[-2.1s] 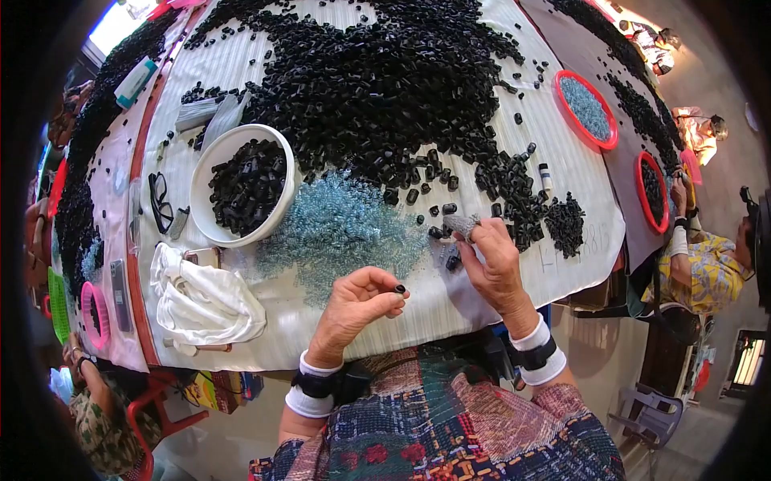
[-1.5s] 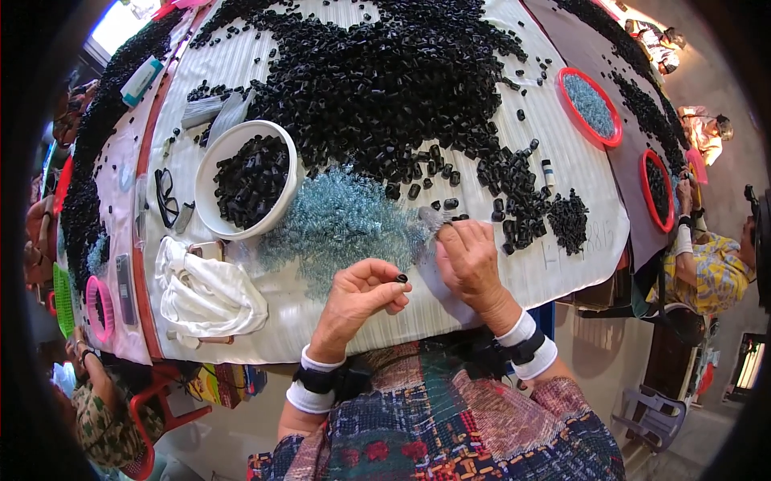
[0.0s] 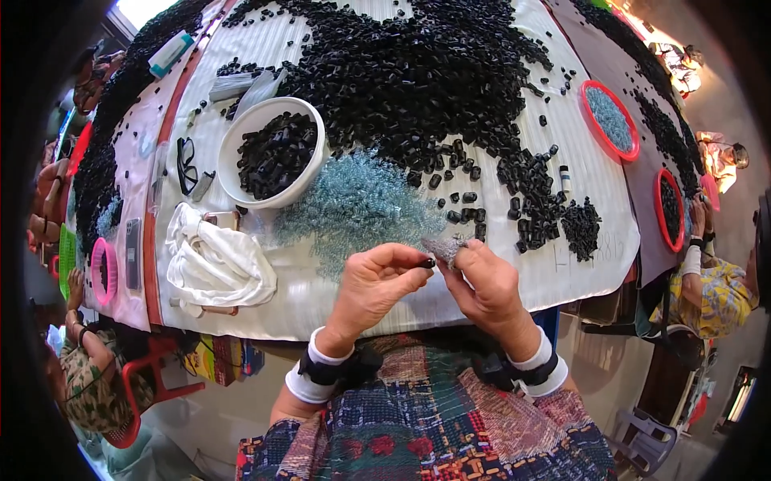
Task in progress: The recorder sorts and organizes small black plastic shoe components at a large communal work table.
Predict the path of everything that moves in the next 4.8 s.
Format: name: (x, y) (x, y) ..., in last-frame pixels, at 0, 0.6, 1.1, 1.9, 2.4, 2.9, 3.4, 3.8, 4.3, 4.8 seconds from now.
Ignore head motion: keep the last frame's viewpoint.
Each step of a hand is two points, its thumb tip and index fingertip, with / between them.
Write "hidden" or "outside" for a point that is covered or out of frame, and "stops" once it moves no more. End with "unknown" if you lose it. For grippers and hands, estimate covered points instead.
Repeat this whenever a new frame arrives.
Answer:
small black plastic piece: (428, 262) (436, 263) (445, 233) (421, 278) (416, 266) (417, 260) (416, 253) (425, 242) (442, 257) (441, 263)
left hand: (425, 272)/(423, 259) (432, 274)/(434, 260) (437, 232)/(442, 225) (412, 284)/(417, 272) (411, 273)/(415, 264) (412, 266)/(416, 257) (409, 258)/(414, 249) (417, 250)/(421, 239) (437, 267)/(438, 252) (437, 273)/(437, 258)
right hand: (448, 268)/(447, 253) (452, 261)/(448, 235) (454, 241)/(452, 215) (488, 207)/(489, 192) (454, 206)/(451, 191) (459, 200)/(460, 185) (450, 199)/(445, 189) (457, 218)/(453, 197) (460, 253)/(462, 230) (454, 268)/(462, 262)

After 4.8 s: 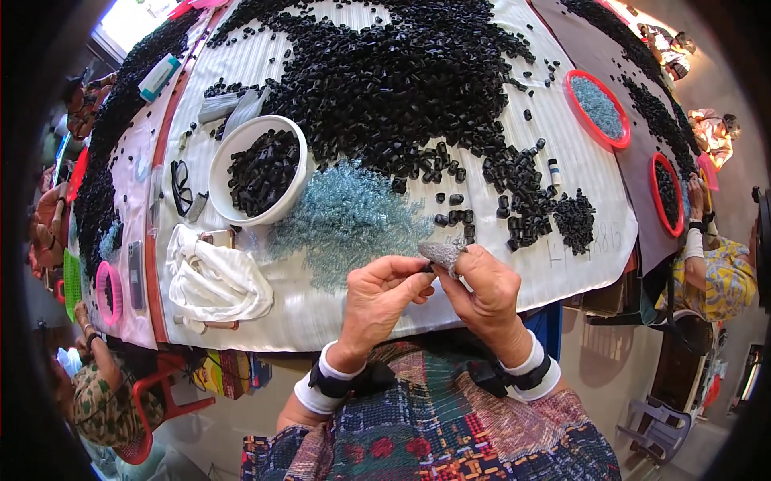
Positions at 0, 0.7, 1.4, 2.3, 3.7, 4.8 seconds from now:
small black plastic piece: (429, 268) (425, 263) (430, 274) (434, 271) (422, 247) (405, 258)
left hand: (425, 278)/(426, 263) (420, 270)/(423, 267) (423, 274)/(426, 271) (423, 266)/(428, 265) (414, 251)/(415, 243) (399, 266)/(400, 256)
right hand: (443, 272)/(449, 265) (431, 283)/(444, 263) (422, 286)/(440, 274) (424, 280)/(438, 266) (433, 258)/(435, 245) (443, 245)/(443, 225)

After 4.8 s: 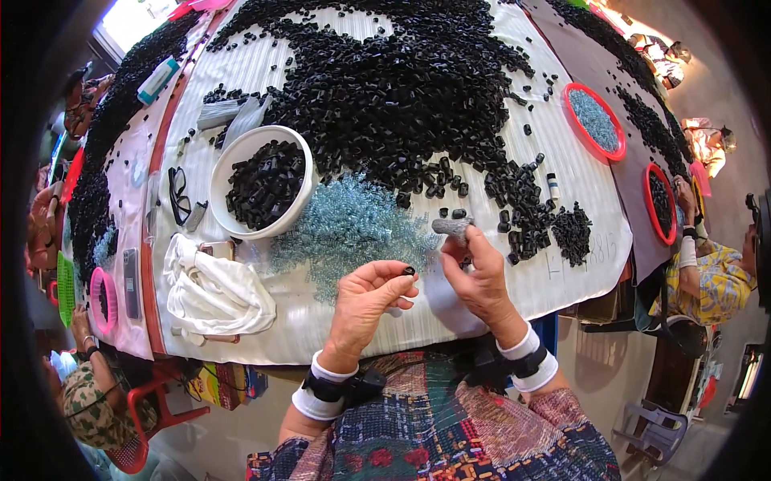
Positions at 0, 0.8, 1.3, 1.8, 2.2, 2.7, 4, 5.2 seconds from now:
small black plastic piece: (410, 271) (431, 276) (418, 277) (414, 270) (414, 265) (429, 271) (425, 273) (433, 284)
left hand: (403, 279)/(405, 268) (427, 285)/(425, 271) (415, 285)/(415, 274) (410, 279)/(411, 268) (408, 273)/(408, 263) (426, 280)/(423, 268) (420, 278)/(422, 274) (430, 287)/(430, 286)
right hand: (446, 258)/(448, 238) (444, 277)/(445, 255) (469, 217)/(469, 209) (450, 213)/(453, 199) (443, 230)/(443, 210) (442, 266)/(444, 243) (419, 296)/(435, 262) (427, 297)/(441, 282)

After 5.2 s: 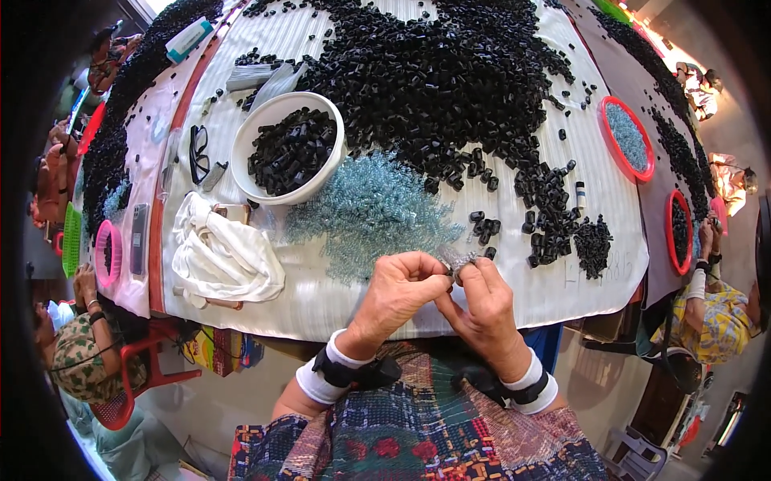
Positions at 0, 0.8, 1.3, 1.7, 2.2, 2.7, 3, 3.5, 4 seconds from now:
left hand: (447, 279)/(447, 278) (438, 263)/(444, 268) (450, 283)/(453, 288) (442, 270)/(449, 274) (441, 280)/(446, 287) (287, 168)/(316, 174) (247, 155)/(274, 141) (405, 257)/(408, 250) (397, 266)/(401, 256)
right hand: (442, 289)/(459, 275) (439, 276)/(457, 271) (446, 287)/(469, 287) (443, 283)/(464, 265) (439, 296)/(460, 288) (486, 233)/(500, 209) (468, 222)/(480, 201) (430, 276)/(431, 249) (479, 200)/(473, 182)

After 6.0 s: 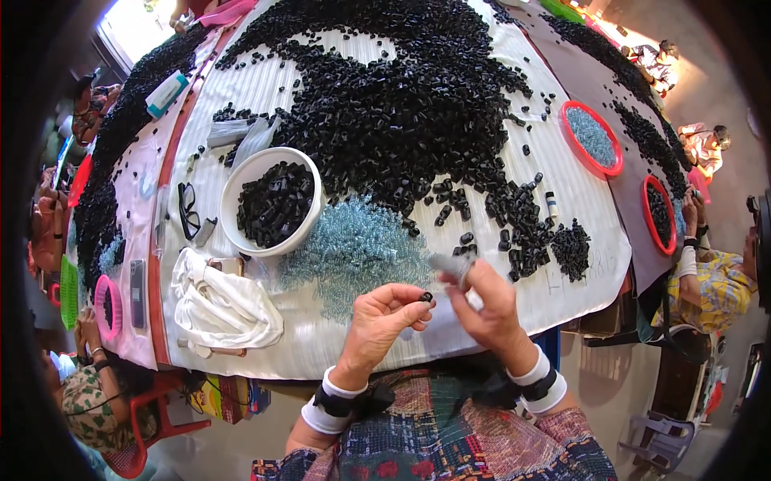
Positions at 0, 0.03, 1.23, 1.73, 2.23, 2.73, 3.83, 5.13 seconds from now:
small black plastic piece: (426, 297) (425, 296) (409, 285) (423, 288) (428, 297) (429, 297) (424, 294) (430, 305)
left hand: (423, 304)/(424, 292) (421, 305)/(423, 293) (405, 294)/(406, 284) (420, 299)/(420, 287) (423, 306)/(422, 295) (426, 306)/(424, 297) (421, 300)/(422, 298) (421, 302)/(425, 301)
right hand: (455, 289)/(452, 277) (458, 282)/(454, 268) (443, 218)/(436, 203) (442, 286)/(435, 266) (447, 304)/(448, 292) (446, 300)/(449, 292) (430, 311)/(442, 288) (424, 313)/(442, 305)

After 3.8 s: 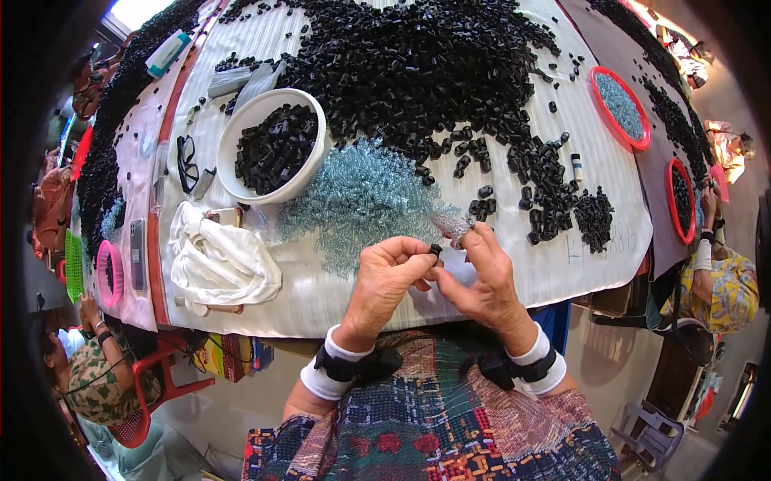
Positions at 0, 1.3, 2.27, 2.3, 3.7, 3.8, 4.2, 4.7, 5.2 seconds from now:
left hand: (431, 256)/(432, 254) (431, 258)/(436, 257) (264, 158)/(279, 145) (273, 161)/(287, 148) (404, 241)/(409, 230) (405, 240)/(408, 231) (408, 247)/(411, 238) (415, 246)/(415, 236) (425, 245)/(423, 232)
right hand: (441, 269)/(455, 245) (434, 270)/(454, 263) (479, 170)/(471, 152) (478, 170)/(469, 152) (460, 177)/(455, 165) (465, 180)/(459, 167) (476, 209)/(471, 196) (467, 221)/(470, 203) (463, 237)/(460, 221)

